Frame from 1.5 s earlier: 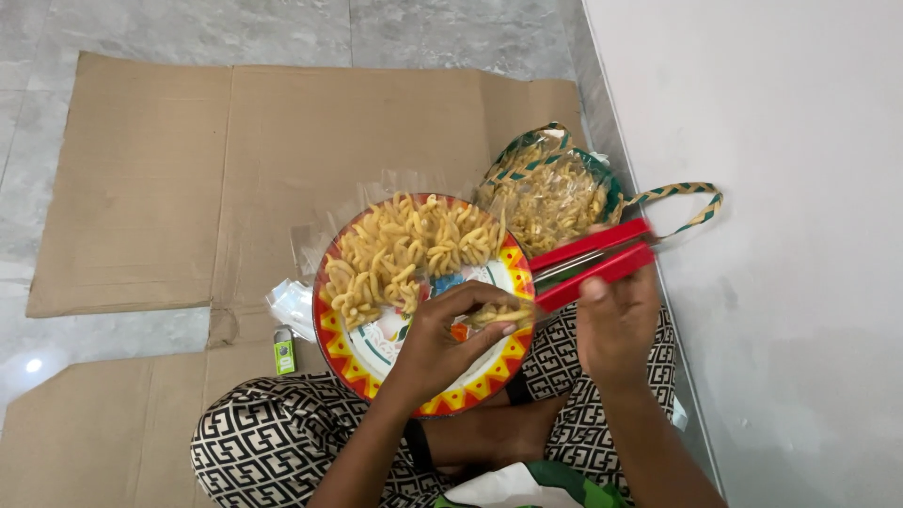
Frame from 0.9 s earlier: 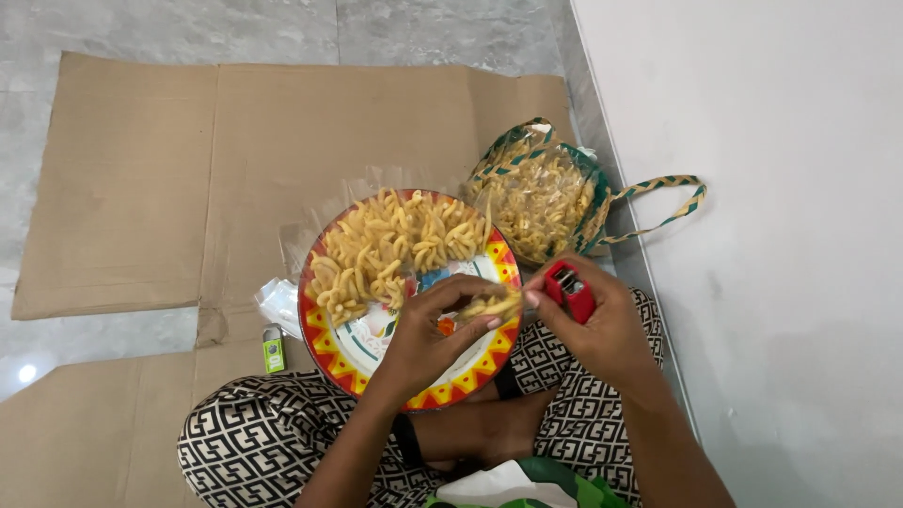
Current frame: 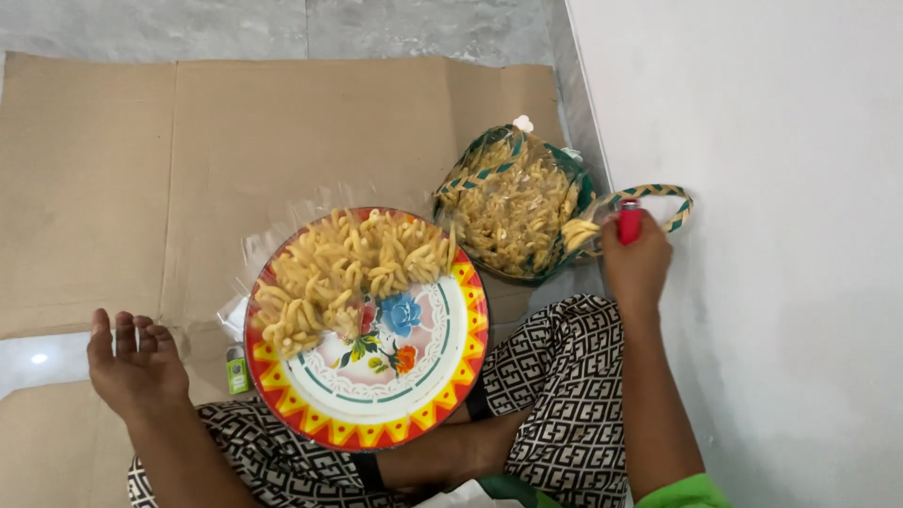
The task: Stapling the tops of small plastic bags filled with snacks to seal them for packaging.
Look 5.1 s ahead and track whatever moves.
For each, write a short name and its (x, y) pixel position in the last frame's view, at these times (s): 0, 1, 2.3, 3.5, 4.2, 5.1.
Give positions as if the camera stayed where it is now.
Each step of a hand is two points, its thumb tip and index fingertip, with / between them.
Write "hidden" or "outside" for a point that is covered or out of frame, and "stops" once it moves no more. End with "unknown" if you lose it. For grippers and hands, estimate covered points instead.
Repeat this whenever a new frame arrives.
red stapler: (629, 223) (583, 213) (572, 239) (561, 230) (558, 245) (415, 308)
small clear bag of yellow snacks: (344, 316) (344, 316) (344, 316) (344, 316) (344, 316) (365, 323)
left hand: (96, 325)/(100, 312) (116, 314)/(111, 300) (124, 316)/(117, 298) (128, 313)/(120, 294) (128, 313)/(119, 294) (210, 298)/(206, 282)
right hand: (611, 222)/(616, 224) (576, 225)/(587, 230) (563, 247)/(554, 241) (561, 244)/(564, 256) (549, 254)/(561, 236) (397, 319)/(388, 304)

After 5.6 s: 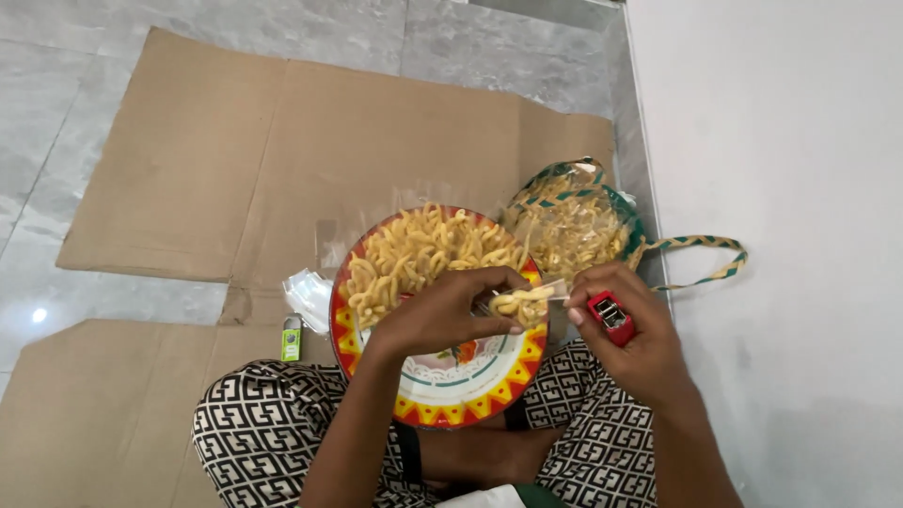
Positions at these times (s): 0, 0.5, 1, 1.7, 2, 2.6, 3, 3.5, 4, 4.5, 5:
red stapler: (611, 319) (605, 345) (611, 357) (610, 350) (592, 353) (641, 295) (595, 304) (584, 316) (580, 293) (581, 298) (593, 305)
small clear bag of yellow snacks: (522, 303) (521, 305) (522, 315) (521, 313) (518, 312) (519, 302) (520, 301) (523, 311) (520, 309) (521, 316) (531, 327)
left hand: (509, 330)/(519, 296) (513, 330)/(522, 297) (517, 338)/(526, 304) (521, 338)/(529, 303) (519, 338)/(525, 301) (522, 327)/(521, 289) (523, 329)/(525, 288) (509, 299)/(517, 288) (496, 289)/(508, 292) (499, 290)/(486, 270) (514, 306)/(547, 288)
right hand: (571, 312)/(571, 304) (579, 357)/(557, 301) (606, 383)/(568, 318) (597, 359)/(564, 314) (597, 369)/(553, 320) (597, 289)/(605, 286) (559, 289)/(559, 292) (546, 306)/(546, 306) (550, 274)/(546, 281) (548, 274)/(551, 281) (561, 282)/(563, 286)

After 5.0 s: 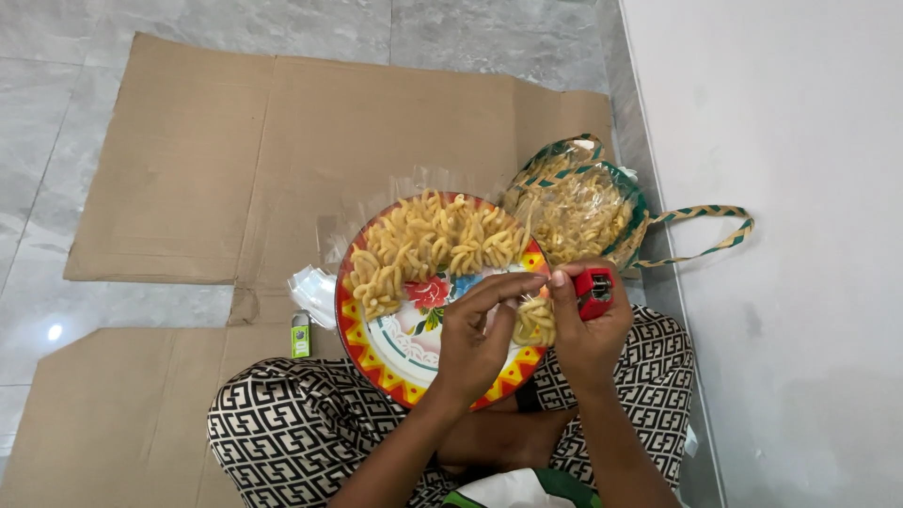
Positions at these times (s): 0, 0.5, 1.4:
red stapler: (593, 292) (601, 292) (677, 288)
left hand: (514, 297)/(544, 278) (527, 306)/(532, 287) (530, 331)/(544, 311)
right hand: (559, 271)/(562, 275) (608, 267)/(593, 272) (672, 311)/(704, 244)

